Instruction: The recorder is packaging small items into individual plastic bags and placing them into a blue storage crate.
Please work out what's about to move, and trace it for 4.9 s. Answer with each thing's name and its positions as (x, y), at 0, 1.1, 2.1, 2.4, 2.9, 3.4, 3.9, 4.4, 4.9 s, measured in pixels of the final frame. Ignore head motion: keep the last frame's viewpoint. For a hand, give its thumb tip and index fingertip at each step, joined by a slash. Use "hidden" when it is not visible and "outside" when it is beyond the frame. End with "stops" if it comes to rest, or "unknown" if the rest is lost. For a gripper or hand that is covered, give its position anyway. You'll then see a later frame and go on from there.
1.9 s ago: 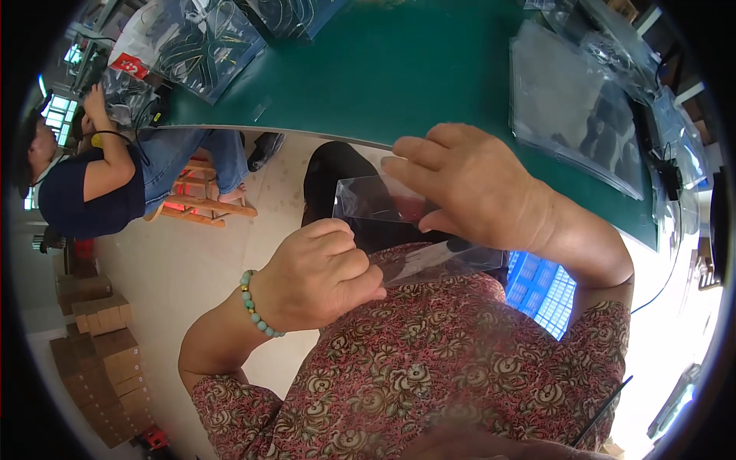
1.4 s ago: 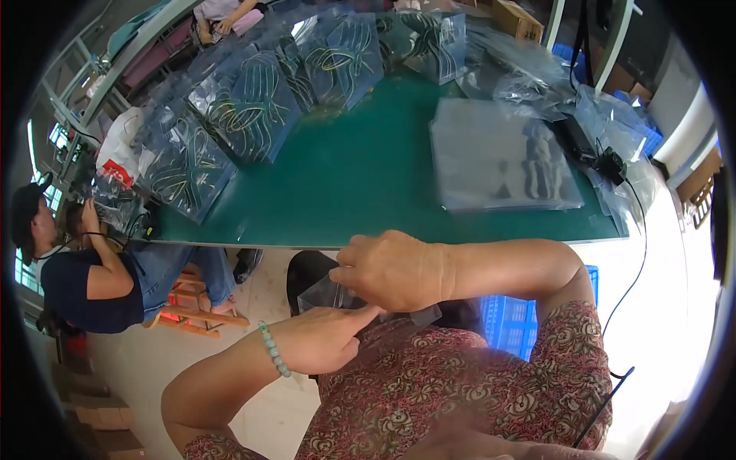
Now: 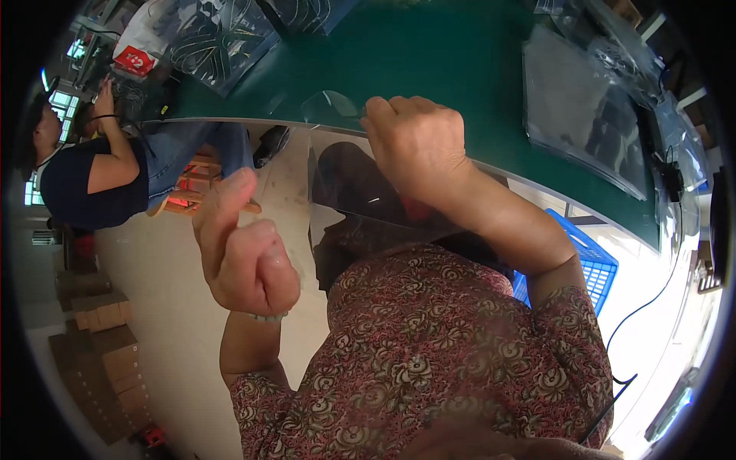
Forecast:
clear plastic folding box: (362, 190) (395, 196) (402, 193) (389, 205) (379, 187) (380, 203) (368, 235) (378, 217) (402, 193)
left hand: (276, 226)/(290, 218) (455, 211)/(481, 172) (439, 225)/(425, 190) (413, 214)/(390, 183) (367, 186)/(330, 165) (372, 205)/(332, 170) (416, 242)/(406, 231) (416, 231)/(431, 201) (411, 238)/(404, 177)
right hand: (376, 121)/(379, 114) (420, 124)/(424, 113) (444, 117)/(432, 122) (445, 131)/(431, 143) (437, 130)/(417, 135) (467, 193)/(423, 130) (443, 201)/(414, 150) (453, 170)/(434, 154) (474, 135)/(445, 148)

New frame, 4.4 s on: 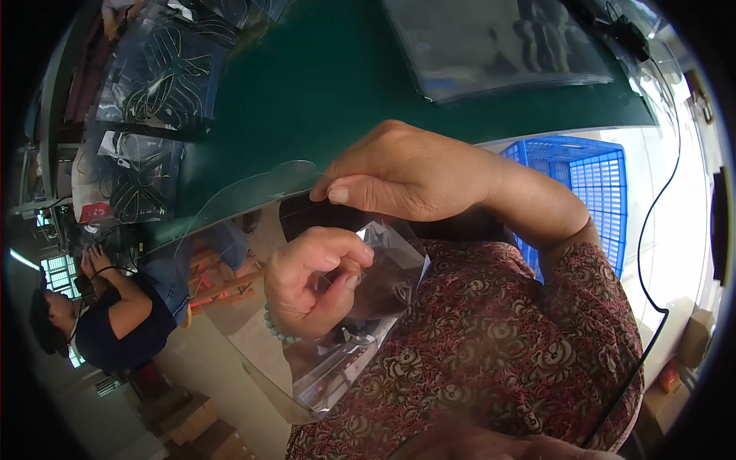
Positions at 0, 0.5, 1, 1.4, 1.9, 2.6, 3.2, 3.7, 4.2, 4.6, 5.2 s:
clear plastic folding box: (299, 293) (305, 264) (294, 259) (296, 268) (306, 259) (308, 261) (328, 254) (348, 249) (359, 249) (375, 228) (559, 213)
left hand: (355, 272)/(336, 255) (344, 290)/(289, 260) (320, 233)/(278, 203) (323, 243)/(285, 241) (313, 216)/(284, 207) (325, 218)/(323, 206) (358, 214)/(347, 196) (371, 213)/(365, 193) (377, 209)/(373, 195) (405, 208)/(408, 173) (498, 268)/(523, 249)
right hand: (337, 216)/(327, 197) (346, 159)/(337, 181) (313, 182)/(305, 180) (319, 199)/(320, 208) (328, 176)/(331, 191) (331, 200)/(331, 206) (353, 221)/(341, 198) (370, 218)/(374, 202) (389, 210)/(376, 202) (440, 264)/(435, 178) (588, 228)/(582, 203)

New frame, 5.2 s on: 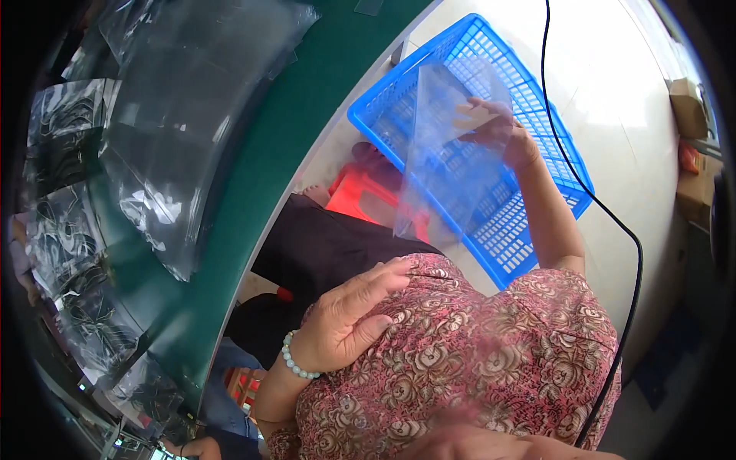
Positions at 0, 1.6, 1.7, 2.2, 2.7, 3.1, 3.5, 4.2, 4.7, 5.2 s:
clear plastic folding box: (451, 149) (476, 245) (466, 250) (465, 247) (458, 238) (450, 226) (437, 208) (437, 208) (437, 208) hidden
clear plastic folding box: (190, 121) (190, 121) (190, 121) (190, 121) (190, 121) (190, 121) (190, 121) (197, 140) (194, 140) (122, 208)
left hand: (388, 323)/(403, 284) (255, 339)/(260, 330) (256, 339)/(261, 328) (264, 344)/(253, 331) (268, 342)/(269, 330) (279, 322)/(277, 307) (173, 264)/(164, 250) (137, 202)/(145, 198) (121, 195)/(127, 190) (73, 284)/(64, 273)
right hand: (496, 137)/(471, 114) (451, 142)/(442, 148) (440, 150)/(436, 143) (433, 143)/(445, 128) (423, 175)/(414, 169) (419, 166)/(417, 152) (438, 150)/(434, 144) (219, 189)/(195, 175) (221, 183)/(198, 175) (185, 157)/(142, 140)

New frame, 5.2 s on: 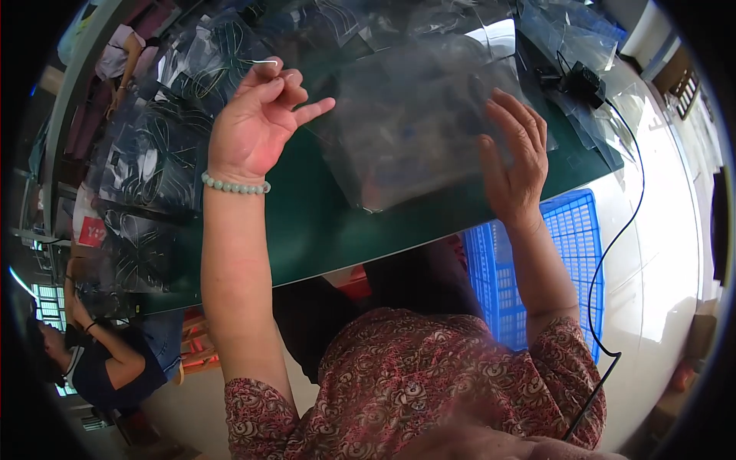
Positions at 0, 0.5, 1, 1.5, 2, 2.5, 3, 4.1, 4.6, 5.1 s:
clear plastic folding box: (408, 109) (231, 179) (271, 201) (273, 189) (261, 194) (245, 206) (241, 208) (242, 197) (238, 193) (231, 192)
left hand: (274, 84)/(275, 68) (145, 309)/(147, 285) (290, 206)/(244, 151) (273, 197)/(246, 137) (230, 238)/(237, 231) (204, 272)/(221, 260) (208, 262)/(225, 263) (213, 230)/(218, 230) (205, 234)/(213, 228) (195, 248)/(210, 234)
right hand: (481, 139)/(483, 109) (302, 143)/(331, 56) (346, 204)/(351, 168) (321, 189)/(328, 191) (310, 149)/(331, 184) (304, 146)/(330, 177) (280, 159)/(299, 165) (303, 214)/(273, 202) (292, 193)/(270, 181) (298, 203)/(264, 191)

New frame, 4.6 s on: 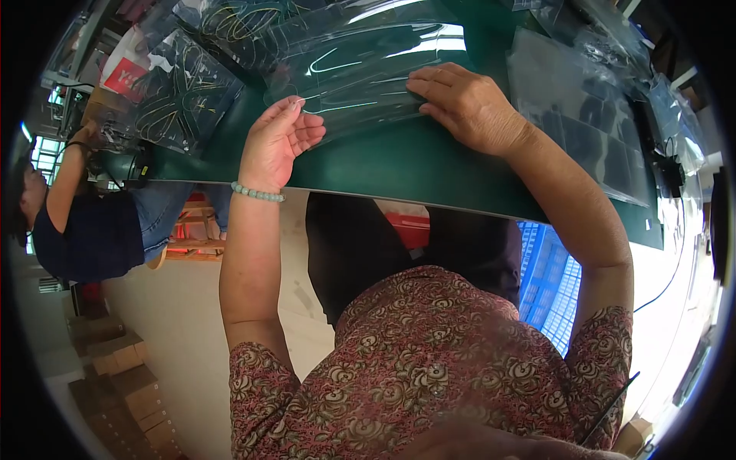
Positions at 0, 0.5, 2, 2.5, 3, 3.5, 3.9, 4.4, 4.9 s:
clear plastic folding box: (366, 75) (374, 65) (369, 79) (387, 74) (389, 66) (383, 81) (359, 138) (357, 147) (423, 32)
left hand: (293, 101)/(302, 101) (279, 108)/(304, 102) (320, 110)/(326, 107) (320, 104)/(321, 93) (353, 121)/(351, 102) (334, 130)/(330, 119) (310, 189)/(304, 173) (322, 178)/(316, 176) (355, 88)/(347, 87)
right hand: (429, 106)/(414, 81) (441, 117)/(423, 84) (431, 39)/outside (436, 130)/(416, 102) (438, 111)/(418, 83) (430, 130)/(422, 82) (421, 161)/(422, 148) (452, 146)/(441, 108) (497, 87)/(502, 68)

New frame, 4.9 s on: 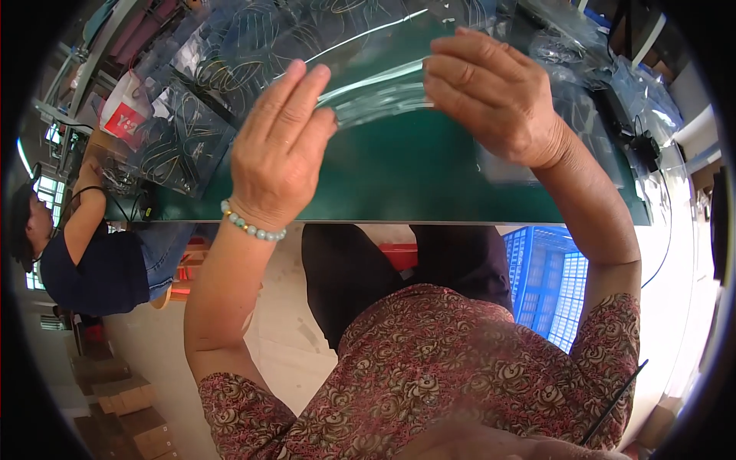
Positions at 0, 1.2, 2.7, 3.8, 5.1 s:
clear plastic folding box: (374, 75) (382, 166) (310, 213) (399, 247) (365, 271)
left hand: (328, 127)/(321, 127) (407, 238)/(417, 201) (237, 259)/(239, 245) (366, 283)/(365, 280) (360, 307)/(353, 286)
right hand: (441, 107)/(438, 91) (349, 122)/(355, 88) (387, 194)/(386, 199) (440, 298)/(457, 299) (401, 278)/(375, 264)

